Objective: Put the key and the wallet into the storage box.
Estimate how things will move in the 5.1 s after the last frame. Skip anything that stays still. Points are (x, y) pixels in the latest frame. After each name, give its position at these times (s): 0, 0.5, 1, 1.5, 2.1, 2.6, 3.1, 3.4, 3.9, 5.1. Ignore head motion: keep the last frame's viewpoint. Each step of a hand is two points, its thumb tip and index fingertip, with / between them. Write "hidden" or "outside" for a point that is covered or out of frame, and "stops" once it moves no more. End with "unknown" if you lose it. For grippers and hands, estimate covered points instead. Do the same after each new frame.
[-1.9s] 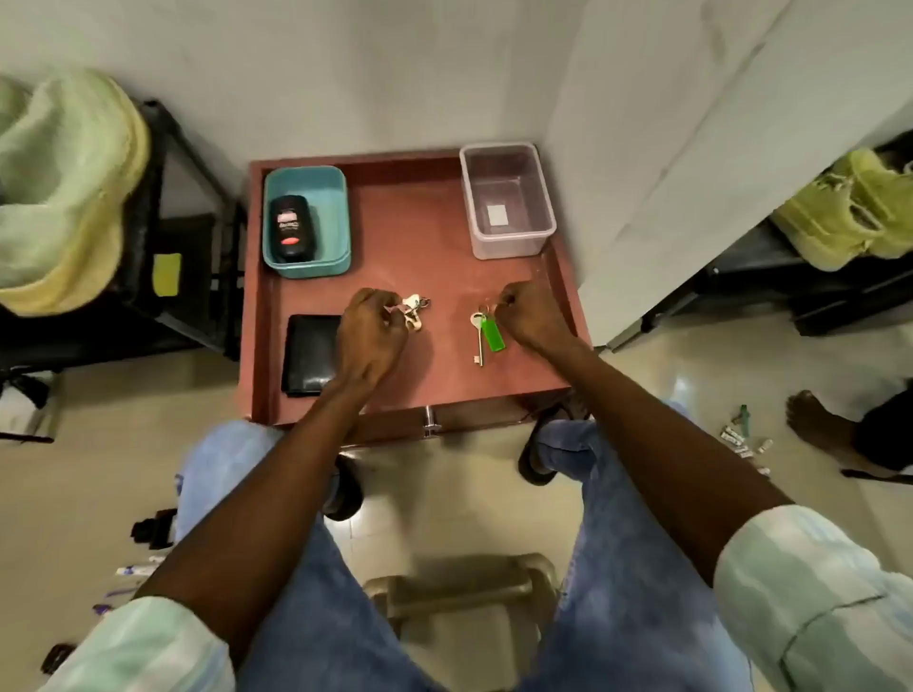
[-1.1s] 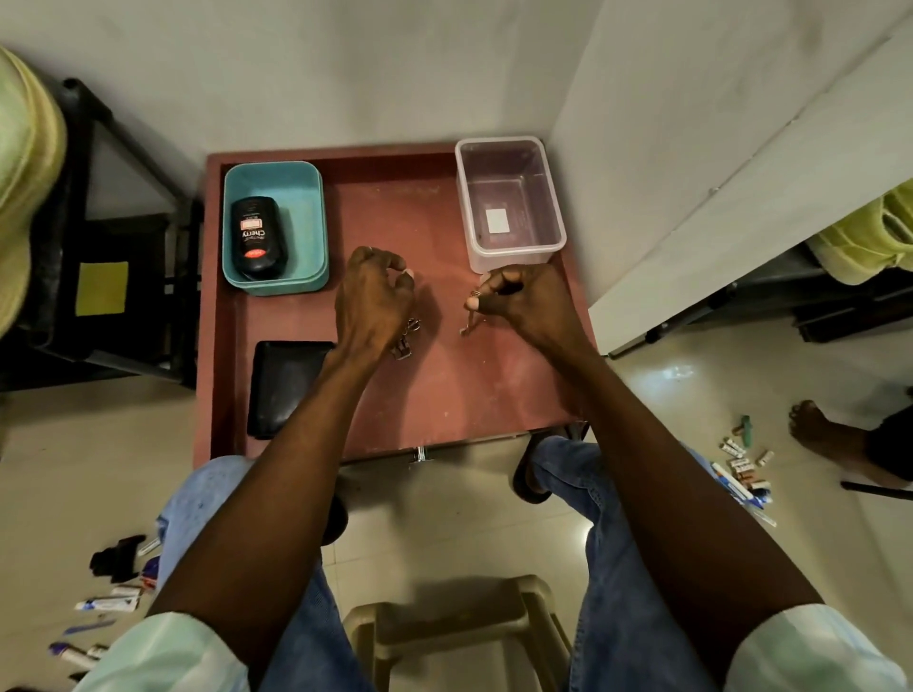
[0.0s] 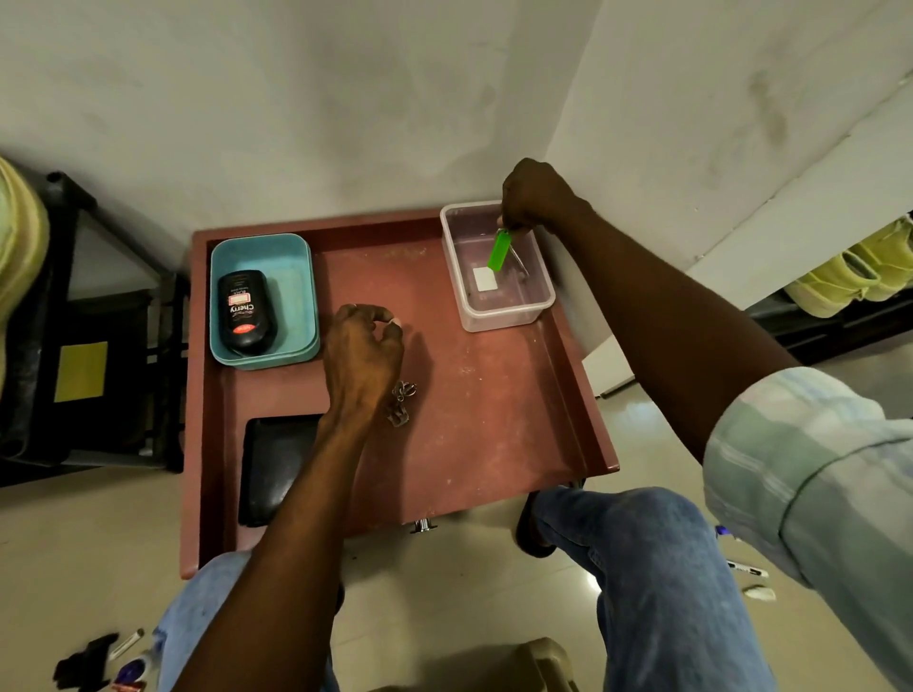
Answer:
bunch of silver keys: (401, 402) (401, 402) (401, 402) (391, 402) (414, 371) (453, 285) (471, 247) (466, 252) hidden (463, 259)
left hand: (390, 320)/(388, 316) (398, 324)/(395, 319) (392, 325)/(386, 321) (342, 344)/(342, 349) (359, 337)/(357, 340) (370, 332)/(365, 339) (377, 332)/(373, 340) (376, 333)/(375, 340) (362, 349)/(363, 349) (203, 420)/(217, 409)
right hand: (500, 218)/(509, 212) (499, 222)/(498, 221) (500, 245)/(491, 243) (421, 384)/(397, 384) (420, 364)/(417, 368) (465, 261)/(466, 259) (487, 233)/(484, 234) (472, 254)/(469, 251) (475, 243)/(462, 256) (277, 460)/(292, 453)

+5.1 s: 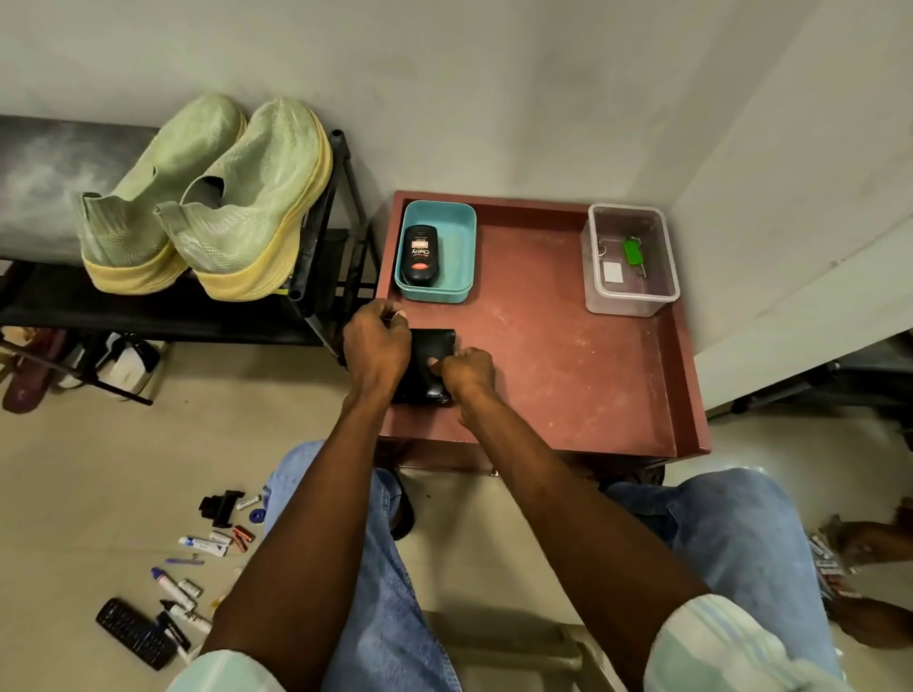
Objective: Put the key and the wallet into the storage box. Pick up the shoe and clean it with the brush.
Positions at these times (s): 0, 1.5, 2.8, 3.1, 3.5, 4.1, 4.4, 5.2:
black wallet: (424, 365) (612, 267) (626, 271) stops
pale green shoe with yellow sole: (257, 203) (257, 203) (257, 203) (257, 203) (267, 194) (276, 228) (429, 313) (527, 369)
left hand: (395, 315)/(403, 312) (515, 292)/(514, 277) (265, 399)/(257, 373) (212, 276)/(139, 257) (283, 277)/(185, 246) (290, 316)/(215, 299) (415, 411)/(357, 372) (440, 362)/(416, 324)
right hand: (428, 365)/(441, 361) (618, 281)/(614, 280) (411, 387)/(399, 370) (302, 259)/(300, 226) (392, 352)/(395, 328) (415, 398)/(425, 359) (543, 380)/(556, 347) (582, 393)/(576, 364)

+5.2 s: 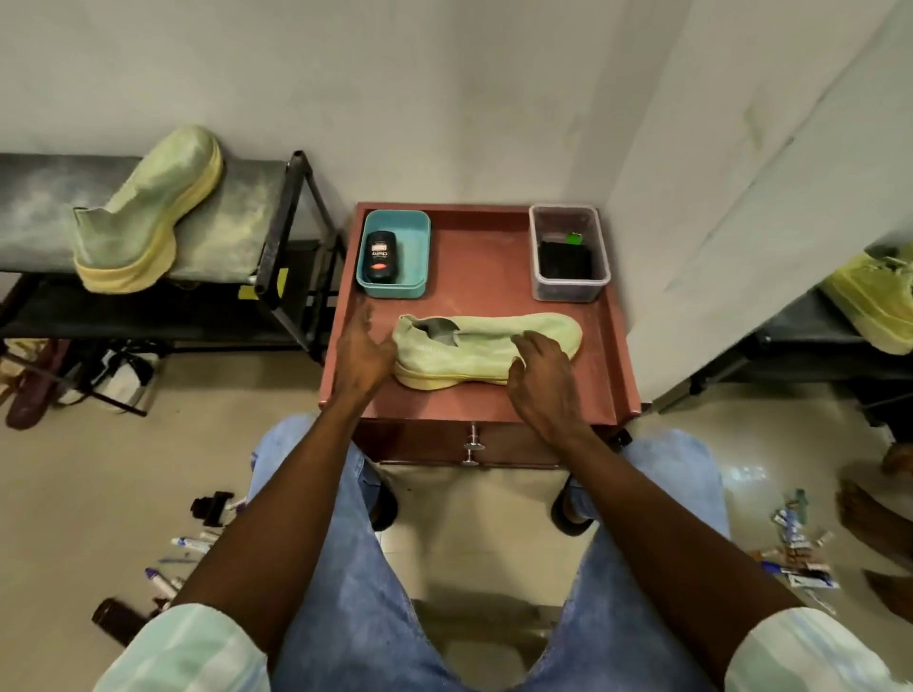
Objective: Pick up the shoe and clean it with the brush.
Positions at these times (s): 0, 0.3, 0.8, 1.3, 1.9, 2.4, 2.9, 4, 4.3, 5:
pale green shoe with yellow sole: (482, 350) (482, 350) (482, 350) (482, 350) (476, 350) (505, 353) stops
black shoe polish brush: (379, 257) (379, 257) (377, 250) (385, 248) (488, 359) (479, 393) (477, 387) (468, 394) (466, 399) (436, 420)
left hand: (394, 343)/(373, 312) (348, 297)/(347, 288) (355, 273)/(354, 266) (359, 275)/(355, 265) (420, 342)/(412, 325) (433, 371)/(426, 390) (426, 367)/(427, 378) (424, 369)/(428, 378) (427, 370)/(426, 382) (419, 364)/(420, 369)
right hand: (521, 365)/(517, 342) (431, 282)/(431, 270) (368, 266)/(368, 250) (369, 241)/(391, 236) (491, 339)/(474, 341) (463, 414)/(483, 383) (463, 406)/(485, 366) (464, 414)/(475, 372) (470, 413)/(484, 372) (437, 453)/(430, 405)

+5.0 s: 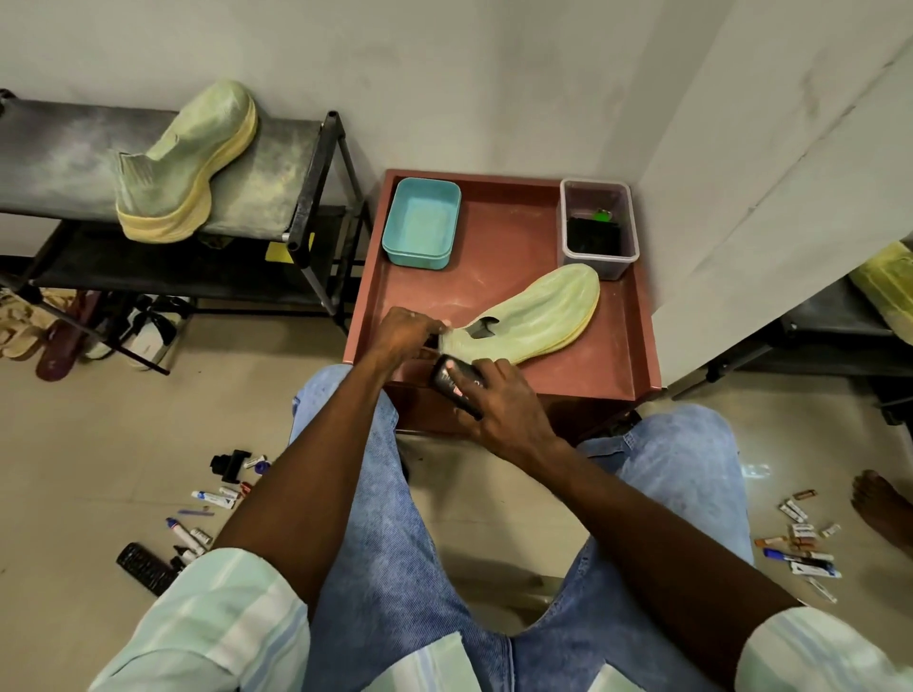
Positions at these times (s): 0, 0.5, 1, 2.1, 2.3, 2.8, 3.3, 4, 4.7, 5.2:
pale green shoe with yellow sole: (522, 320) (521, 323) (514, 322) (485, 315) (485, 317) (482, 308) (483, 309) (478, 309) (476, 307) (485, 318)
black shoe polish brush: (458, 384) (457, 376) (488, 356) (448, 348) (480, 341) (439, 363) (489, 333) (489, 330) (481, 332) (465, 340)
left hand: (443, 329)/(444, 334) (446, 332)/(445, 334) (440, 321)/(427, 344) (409, 320)/(398, 344) (408, 320)/(396, 345) (409, 319)/(398, 348) (407, 310)/(404, 326) (409, 318)/(405, 314) stops
right hand: (458, 416)/(453, 369) (463, 408)/(452, 367) (481, 378)/(494, 335) (442, 375)/(452, 334) (471, 357)/(485, 323) (441, 384)/(447, 343) (474, 349)/(488, 316) (480, 344)/(495, 312) (474, 346)/(490, 313) (464, 352)/(476, 323)

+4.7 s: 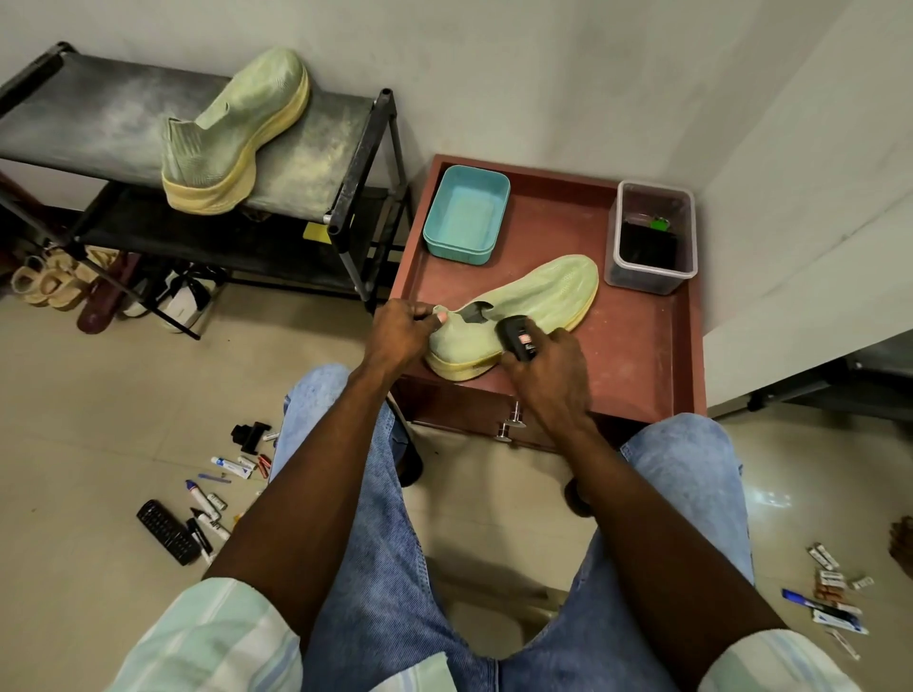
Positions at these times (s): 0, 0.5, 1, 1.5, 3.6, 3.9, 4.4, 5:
pale green shoe with yellow sole: (515, 311) (524, 323) (517, 325) (519, 325) (518, 329) stops
black shoe polish brush: (518, 338) (500, 344) (547, 337) (554, 337) (554, 326) (577, 322) (532, 347) (600, 344)
left hand: (441, 313)/(440, 314) (441, 310)/(439, 313) (473, 383)/(483, 348) (480, 386)/(486, 364) (464, 360)/(472, 359) (474, 365)/(478, 361) (495, 365)/(490, 360) (495, 367)/(492, 370)
right hand: (509, 352)/(529, 319) (499, 358)/(514, 327) (520, 357)/(545, 334) (543, 350)/(559, 332) (529, 349)/(541, 328) (567, 340)/(586, 319) (540, 360)/(555, 334) (562, 364)/(590, 334)

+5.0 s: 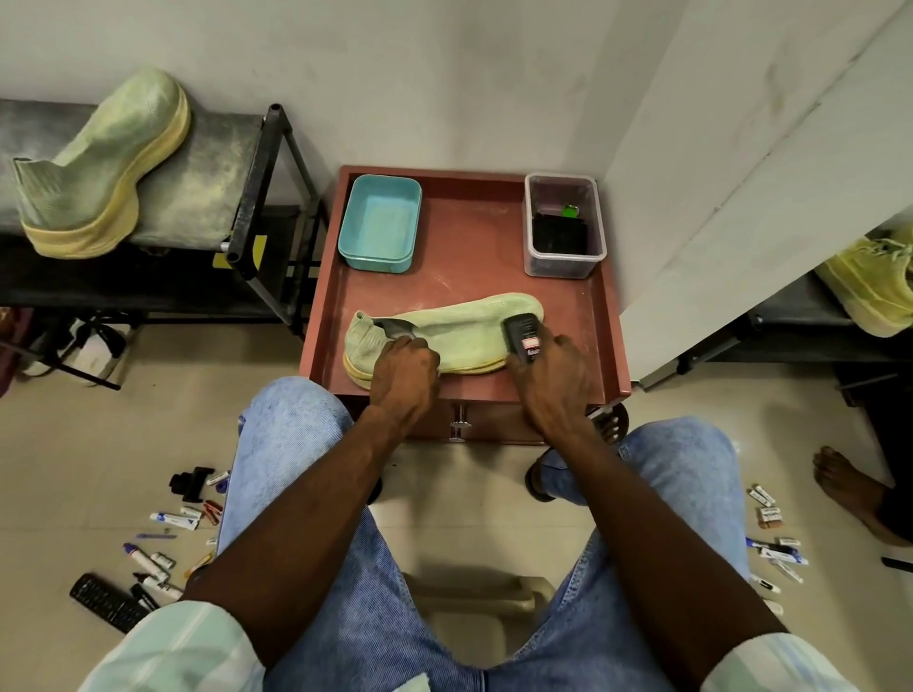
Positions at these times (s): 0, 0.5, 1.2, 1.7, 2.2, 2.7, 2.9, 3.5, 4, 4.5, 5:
black shoe polish brush: (524, 337) (500, 349) (524, 309) (544, 295) (533, 295) (504, 307) (498, 300) (473, 309) (474, 299) (450, 301) (478, 285)
right hand: (491, 362)/(514, 328) (490, 366)/(509, 330) (506, 337)/(518, 301) (529, 319)/(550, 289) (524, 318)/(543, 290) (505, 319)/(519, 292) (490, 319)/(507, 290) (479, 321)/(494, 292) (471, 310)/(481, 289) (458, 307)/(473, 297) (458, 303)/(476, 293)

